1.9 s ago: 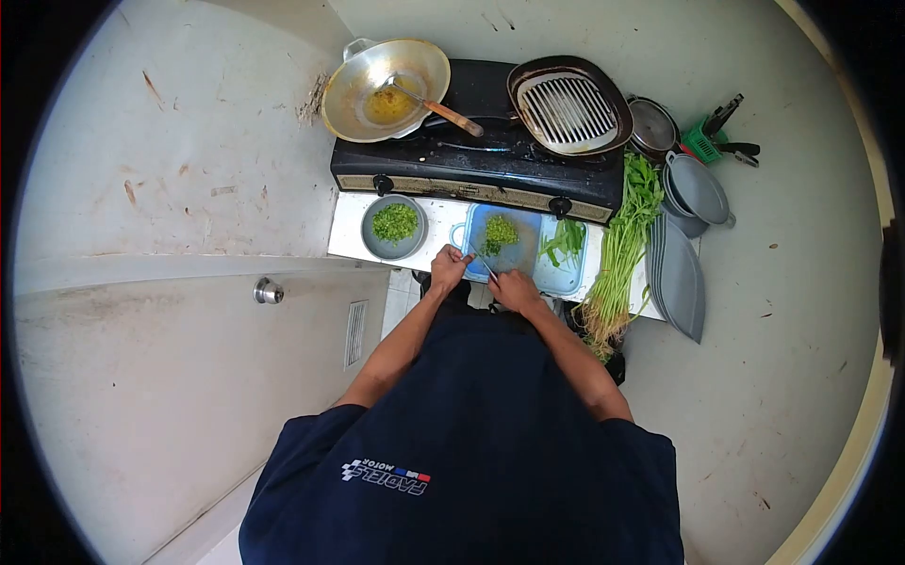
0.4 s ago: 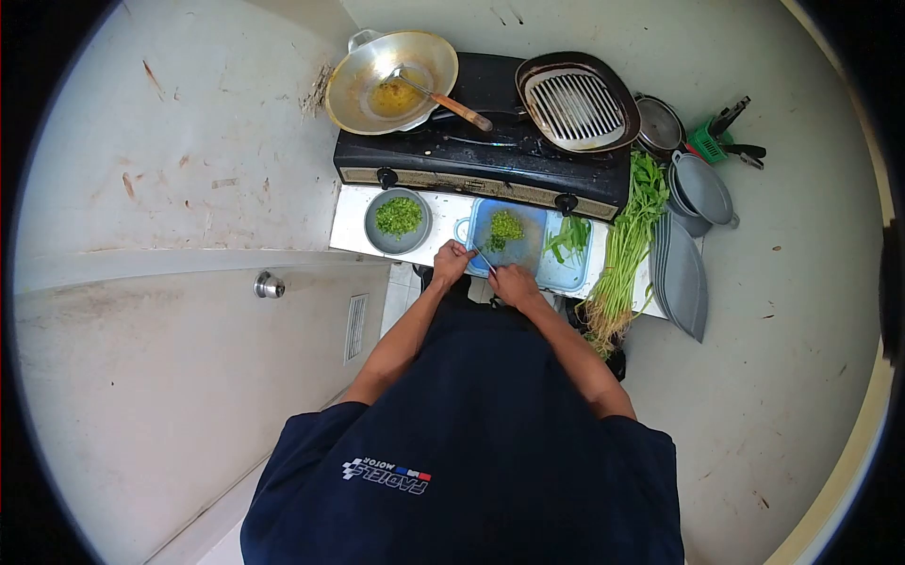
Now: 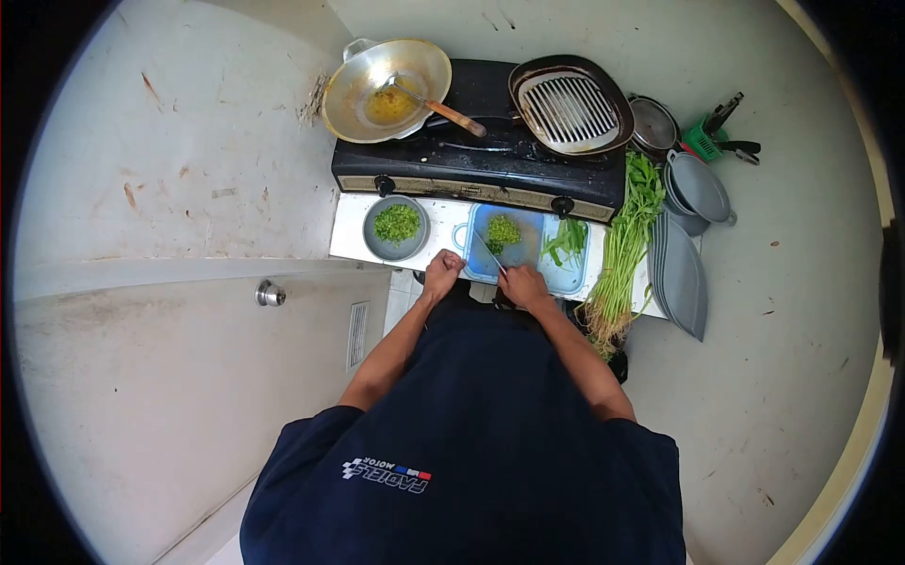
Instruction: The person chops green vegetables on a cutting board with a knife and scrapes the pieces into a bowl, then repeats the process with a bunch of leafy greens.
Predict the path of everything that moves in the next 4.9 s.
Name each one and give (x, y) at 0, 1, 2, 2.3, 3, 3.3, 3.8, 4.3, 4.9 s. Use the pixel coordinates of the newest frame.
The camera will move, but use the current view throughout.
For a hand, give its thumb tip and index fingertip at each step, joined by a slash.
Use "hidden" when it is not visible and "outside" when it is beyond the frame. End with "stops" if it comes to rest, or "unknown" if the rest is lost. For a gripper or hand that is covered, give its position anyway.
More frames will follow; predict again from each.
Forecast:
kitchen knife with red handle: (496, 258) (515, 251) (508, 249) (508, 246) (511, 267) (527, 295) (563, 318) (570, 320) (577, 311)
left hand: (464, 262)/(458, 258) (489, 258)/(492, 232) (464, 265)/(452, 244) (464, 252)/(459, 226) (484, 249)/(495, 231) (521, 247)/(529, 244) (571, 254)/(585, 252) (569, 253)/(584, 252) (585, 251)/(589, 248)
right hand: (499, 276)/(511, 281) (518, 261)/(532, 261) (520, 258)/(535, 255) (518, 252)/(533, 254) (512, 279)/(524, 285) (527, 314)/(534, 324) (561, 332)/(562, 344) (567, 336)/(569, 346) (573, 330)/(575, 339)

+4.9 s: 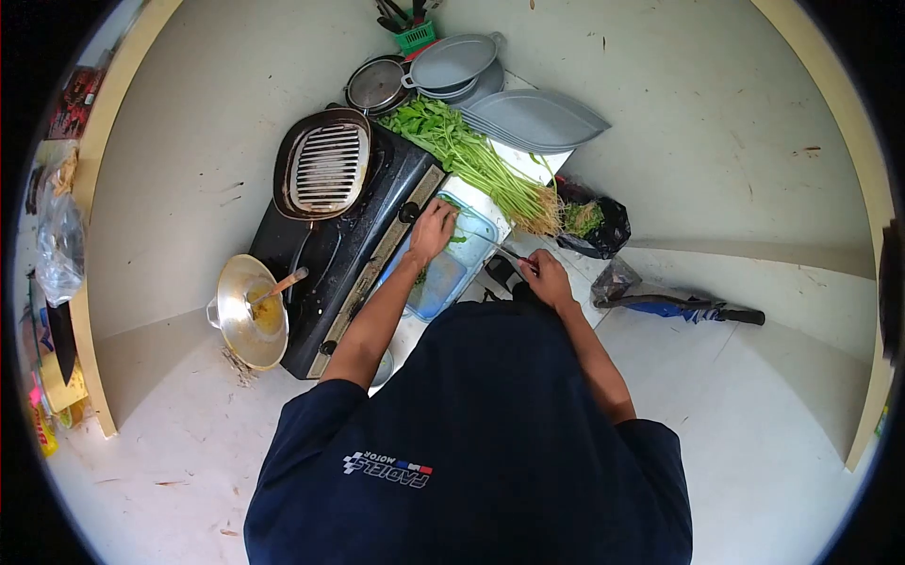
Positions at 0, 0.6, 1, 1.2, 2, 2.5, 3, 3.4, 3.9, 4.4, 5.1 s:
kitchen knife with red handle: (506, 250) (507, 250) (511, 249) (512, 249) (524, 234) (439, 190) (395, 227) (388, 231) (395, 249) (439, 273) (445, 285)
leafy green sprig: hidden (458, 233) (458, 235) (463, 235) (448, 225) (445, 235) (423, 272) (415, 280) (422, 285) (417, 299) (418, 297)
left hand: (453, 216)/(454, 210) (451, 213)/(451, 208) (457, 223)/(456, 220) (464, 236)/(463, 233) (445, 216)/(445, 211) (446, 238)/(440, 226) (420, 264)/(425, 259) (409, 282)/(418, 273) (422, 283)/(427, 277) (420, 307)/(420, 303) (426, 308)/(420, 299)
right hand: (521, 263)/(533, 264) (518, 261)/(530, 262) (519, 259)/(531, 259) (522, 260)/(533, 261) (517, 245)/(531, 251) (448, 221)/(458, 222) (413, 254)/(410, 250) (407, 258)/(407, 255) (414, 265)/(414, 262) (454, 278)/(468, 268) (461, 288)/(470, 276)

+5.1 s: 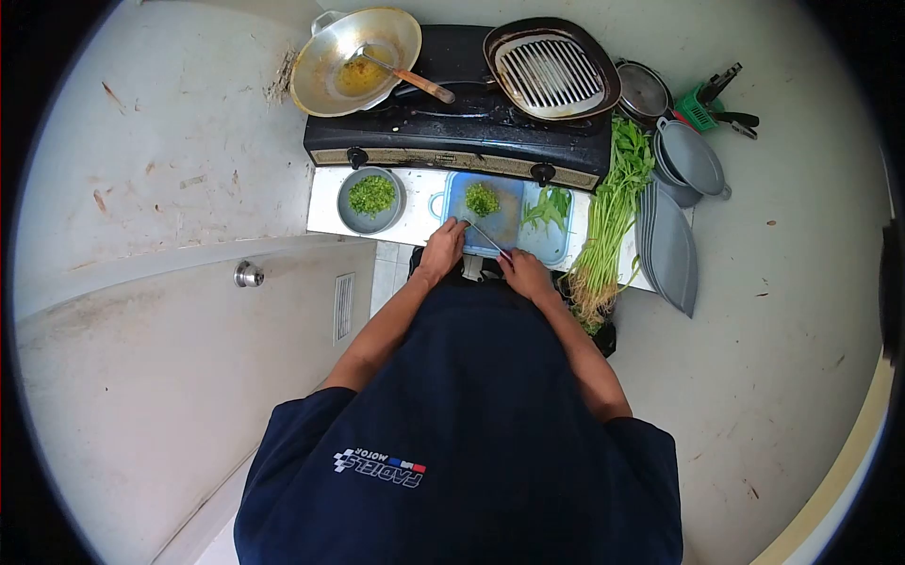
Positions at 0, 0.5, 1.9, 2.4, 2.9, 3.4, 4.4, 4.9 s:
kitchen knife with red handle: (492, 242) (485, 235) (484, 233) (476, 232) (483, 237) (483, 236) (487, 234) (476, 236)
right hand: (499, 259)/(512, 260) (492, 248)/(504, 253) (491, 251)/(503, 255) (485, 249)/(496, 253) (490, 253)/(502, 258) (491, 254)/(502, 257) (491, 253)/(505, 257) (480, 248)/(492, 250)

